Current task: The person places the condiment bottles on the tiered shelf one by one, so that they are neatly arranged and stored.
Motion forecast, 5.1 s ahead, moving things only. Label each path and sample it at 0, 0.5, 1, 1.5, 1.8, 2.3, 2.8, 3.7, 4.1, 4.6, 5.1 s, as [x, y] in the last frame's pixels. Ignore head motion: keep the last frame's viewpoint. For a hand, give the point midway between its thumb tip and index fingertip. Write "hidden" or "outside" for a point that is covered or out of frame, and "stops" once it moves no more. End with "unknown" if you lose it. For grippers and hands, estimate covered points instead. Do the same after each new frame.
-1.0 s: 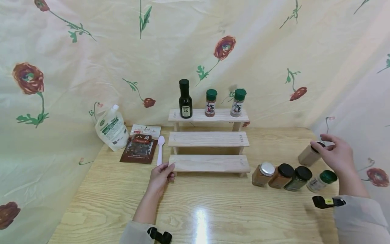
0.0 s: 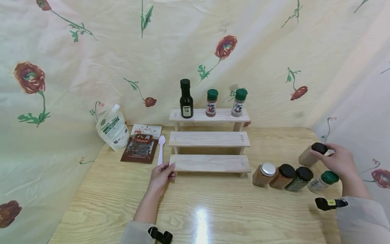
black-lidded jar of beige-gray spice: [313, 155] [308, 153] [303, 146] [296, 141] [291, 139] [279, 137] [265, 134] [239, 132] [228, 132] [216, 131] [206, 130]
right hand: [323, 149] [320, 145] [315, 139] [306, 134] [301, 132] [288, 129] [273, 127] [246, 125] [233, 126] [220, 125] [210, 122]

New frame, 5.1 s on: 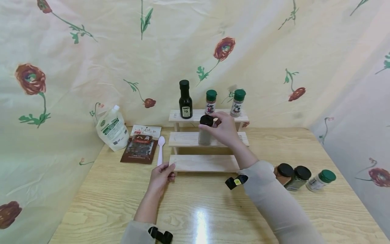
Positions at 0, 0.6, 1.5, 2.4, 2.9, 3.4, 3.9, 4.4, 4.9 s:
black-lidded jar of beige-gray spice: [205, 130] [189, 129] [185, 129] stops
right hand: [209, 122] [192, 121] [189, 122] [212, 132] [224, 140] [237, 146] [256, 147] [267, 154] [269, 167]

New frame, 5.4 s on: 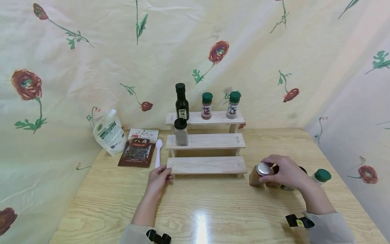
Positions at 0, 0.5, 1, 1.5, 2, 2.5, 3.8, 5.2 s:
silver-lidded jar of brown spice: [260, 175] [260, 173] [258, 161] [254, 148] [248, 141] [240, 136] [216, 131] [207, 131]
right hand: [266, 173] [266, 171] [267, 159] [264, 144] [256, 136] [248, 130] [221, 125] [219, 125]

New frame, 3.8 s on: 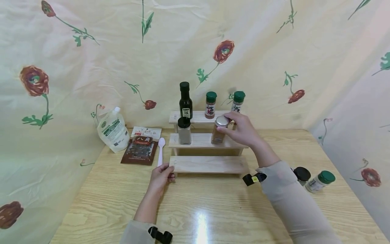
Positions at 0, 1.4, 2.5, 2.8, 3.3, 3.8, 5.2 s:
silver-lidded jar of brown spice: [220, 130] [210, 130] stops
right hand: [225, 125] [222, 125] [250, 141] [256, 144] [267, 151] [278, 156] [288, 176]

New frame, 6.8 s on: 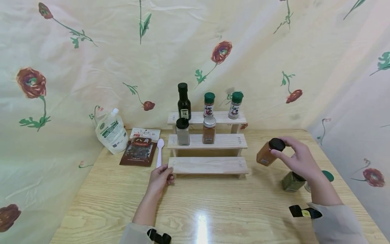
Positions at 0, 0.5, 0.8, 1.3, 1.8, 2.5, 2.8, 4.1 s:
black-lidded jar of orange-red spice: [270, 152] [263, 142] [258, 139] [250, 134] [241, 132] stops
right hand: [279, 146] [272, 136] [267, 132] [258, 129] [248, 126] [245, 124] [247, 124] [276, 147]

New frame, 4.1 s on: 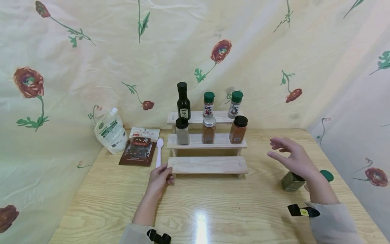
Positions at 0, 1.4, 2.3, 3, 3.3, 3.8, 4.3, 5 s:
black-lidded jar of green herbs: [293, 181] [295, 180] [294, 180] [283, 172] [276, 170] [265, 163] [252, 160] [235, 161]
right hand: [276, 147] [301, 169] [301, 176] [292, 167] [284, 165] [273, 158] [261, 155] [243, 155]

